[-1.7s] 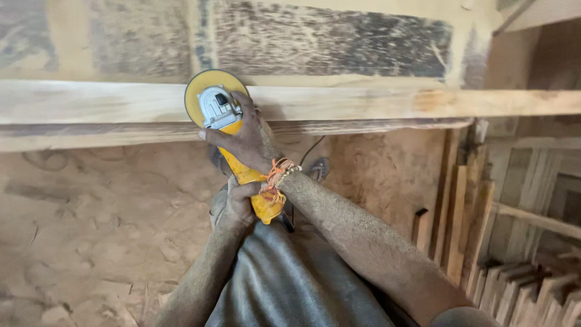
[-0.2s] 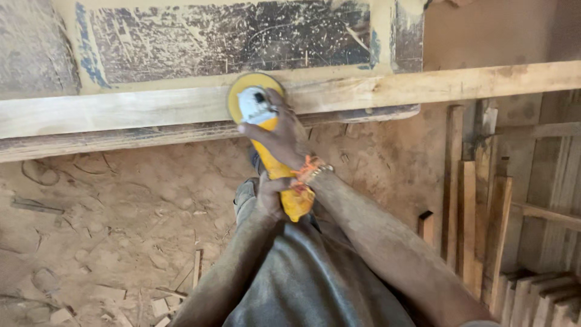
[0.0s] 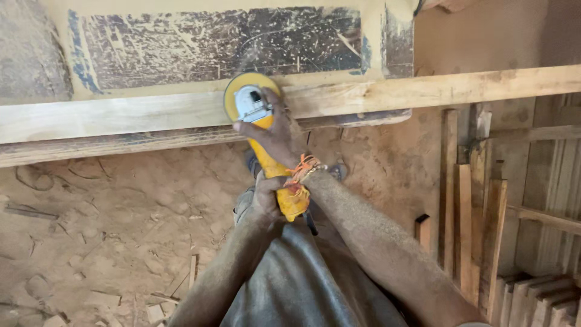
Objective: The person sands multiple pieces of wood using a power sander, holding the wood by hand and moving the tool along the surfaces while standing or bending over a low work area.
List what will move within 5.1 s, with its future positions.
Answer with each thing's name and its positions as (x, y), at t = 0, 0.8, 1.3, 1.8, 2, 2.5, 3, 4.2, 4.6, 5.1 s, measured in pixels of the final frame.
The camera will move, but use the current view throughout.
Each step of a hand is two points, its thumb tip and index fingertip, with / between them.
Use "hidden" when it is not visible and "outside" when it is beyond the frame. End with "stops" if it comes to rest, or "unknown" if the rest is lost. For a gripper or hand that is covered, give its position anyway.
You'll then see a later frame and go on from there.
yellow power sander: (269, 145) (381, 136) (417, 137) (319, 154) (305, 149) (352, 154) (389, 153) (360, 139) (327, 145) (264, 176)
long pale wooden plank: (168, 111) (168, 111) (168, 111) (168, 111) (168, 111) (168, 111) (168, 111) (168, 111) (168, 111) (175, 94)
left hand: (289, 181)/(296, 167) (393, 173)/(395, 164) (424, 178)/(426, 163) (338, 190)/(342, 173) (326, 185)/(332, 172) (369, 194)/(372, 178) (404, 193)/(404, 176) (381, 180)/(381, 167) (352, 184)/(349, 166) (307, 221)/(304, 199)
right hand: (238, 126)/(265, 89) (372, 107)/(399, 84) (416, 106)/(438, 88) (296, 134)/(319, 97) (280, 130)/(305, 93) (333, 137)/(359, 104) (376, 130)/(406, 101) (347, 113)/(360, 82) (335, 115)/(345, 87) (391, 137)/(408, 87)

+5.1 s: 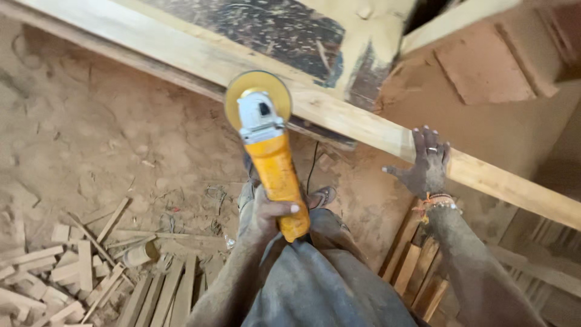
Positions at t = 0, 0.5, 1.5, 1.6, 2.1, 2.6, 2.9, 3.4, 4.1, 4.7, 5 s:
yellow power sander: (270, 154) (150, 185) (38, 215) (34, 216) (1, 197) (9, 204) (26, 191) (196, 138) (307, 148) (333, 157) (309, 149)
long pale wooden plank: (204, 59) (205, 92) (141, 90) (118, 93) (105, 109) (107, 97) (45, 63) (178, 67) stops
left hand: (293, 209)/(297, 190) (199, 226)/(201, 195) (107, 233)/(105, 203) (104, 233)/(102, 204) (75, 226)/(75, 194) (73, 236)/(82, 205) (89, 228)/(98, 198) (216, 185)/(225, 162) (308, 191)/(316, 176) (335, 199)/(338, 183) (314, 193)/(318, 177)
right hand: (386, 171)/(417, 132) (318, 148)/(331, 101) (262, 151)/(270, 115) (232, 151)/(236, 108) (211, 170)/(207, 120) (207, 149)/(199, 110) (152, 121)/(157, 74) (168, 130)/(206, 94) (296, 125)/(329, 106) (332, 128)/(351, 107) (303, 120)/(320, 97)

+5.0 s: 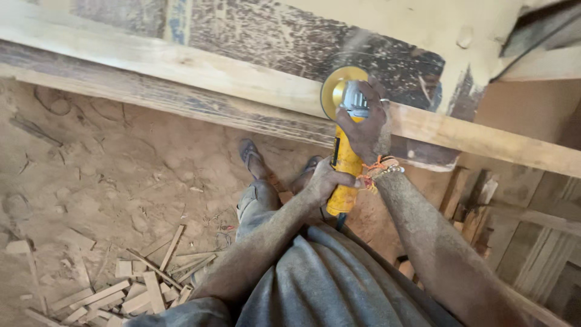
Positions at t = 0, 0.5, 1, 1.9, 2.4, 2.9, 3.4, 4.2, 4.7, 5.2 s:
yellow power sander: (348, 139) (269, 126) (235, 128) (368, 158) (430, 171) (385, 151) (282, 127) (389, 148) (417, 159) (388, 153)
left hand: (356, 183)/(357, 166) (286, 170)/(290, 155) (256, 171)/(262, 157) (373, 199)/(379, 182) (429, 213)/(432, 199) (389, 192)/(390, 181) (302, 166)/(308, 155) (392, 187)/(395, 179) (417, 197)/(419, 189) (396, 198)/(396, 183)
right hand: (340, 110)/(356, 84) (247, 102)/(261, 67) (204, 105)/(242, 71) (362, 130)/(394, 111) (435, 142)/(459, 132) (383, 122)/(408, 106) (262, 102)/(292, 71) (385, 118)/(416, 100) (422, 128)/(450, 116) (455, 146)/(487, 120)

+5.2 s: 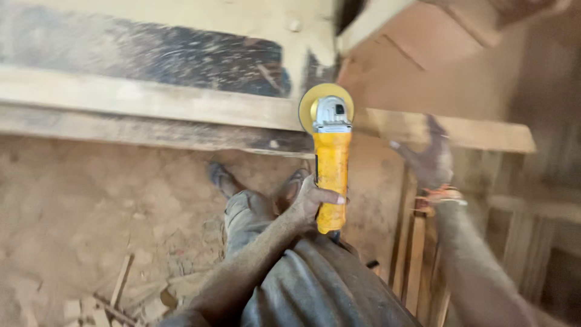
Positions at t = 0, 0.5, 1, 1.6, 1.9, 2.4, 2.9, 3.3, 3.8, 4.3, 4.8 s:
yellow power sander: (330, 156) (231, 160) (196, 169) (273, 167) (286, 170) (306, 166) (318, 168) (346, 173) (381, 178) (408, 189) (370, 185)
long pale wooden plank: (109, 94) (65, 90) (65, 113) (108, 108) stops
left hand: (341, 200)/(343, 185) (254, 207)/(251, 180) (226, 216)/(224, 190) (289, 212)/(290, 192) (300, 209)/(304, 193) (314, 202)/(317, 190) (322, 203)/(324, 191) (349, 208)/(351, 201) (382, 214)/(383, 205) (407, 227)/(413, 212) (374, 228)/(377, 211)
right hand: (401, 144)/(428, 116) (395, 149)/(405, 124) (371, 161)/(378, 136) (276, 166)/(306, 123) (268, 146)/(289, 113) (293, 136)/(313, 108) (306, 138)/(325, 112) (340, 143)/(361, 120) (379, 145)/(402, 126) (416, 156)/(438, 141) (366, 157)/(387, 136)

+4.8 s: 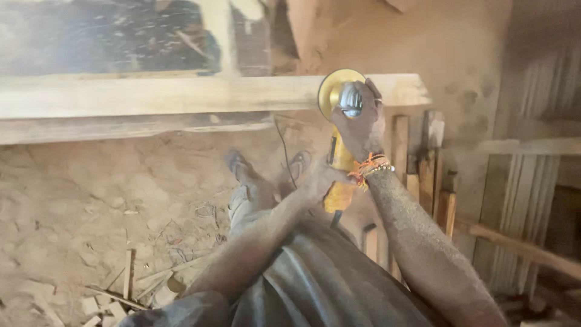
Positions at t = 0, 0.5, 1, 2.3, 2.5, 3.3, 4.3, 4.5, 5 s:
yellow power sander: (345, 139) (267, 136) (214, 133) (325, 146) (330, 150) (373, 148) (304, 133) (262, 134) (234, 132)
left hand: (354, 182)/(356, 165) (291, 174)/(293, 166) (239, 166)/(246, 150) (334, 187)/(342, 170) (340, 191)/(348, 169) (383, 190)/(387, 180) (325, 171)/(328, 159) (287, 166)/(290, 154) (258, 164)/(266, 151)
right hand: (337, 109)/(355, 83) (244, 113)/(256, 78) (179, 117)/(204, 74) (301, 129)/(331, 93) (309, 131)/(338, 95) (364, 125)/(388, 99) (283, 114)/(305, 77) (235, 115)/(258, 74) (199, 114)/(226, 71)

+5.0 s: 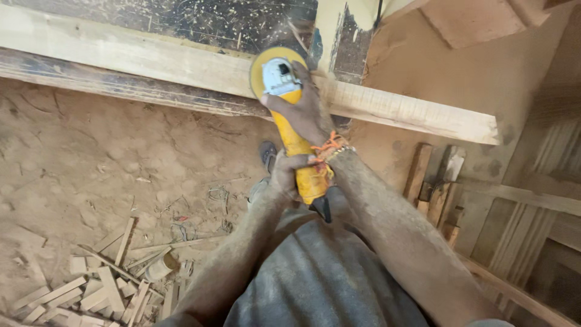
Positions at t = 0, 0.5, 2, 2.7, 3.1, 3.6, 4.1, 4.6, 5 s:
yellow power sander: (292, 124) (347, 140) (404, 157) (393, 167) (389, 170) (441, 161) (402, 150) (313, 145) (327, 153)
left hand: (311, 160)/(318, 149) (359, 177)/(364, 167) (407, 196)/(409, 185) (394, 209)/(396, 199) (391, 210)/(393, 204) (440, 202)/(442, 188) (409, 191)/(409, 179) (329, 182)/(331, 167) (341, 192)/(342, 183)
right hand: (265, 100)/(296, 64) (328, 113)/(359, 83) (403, 127)/(431, 110) (390, 144)/(417, 129) (389, 145)/(415, 129) (444, 130)/(475, 112) (396, 122)/(416, 98) (287, 127)/(301, 91) (307, 134)/(322, 102)

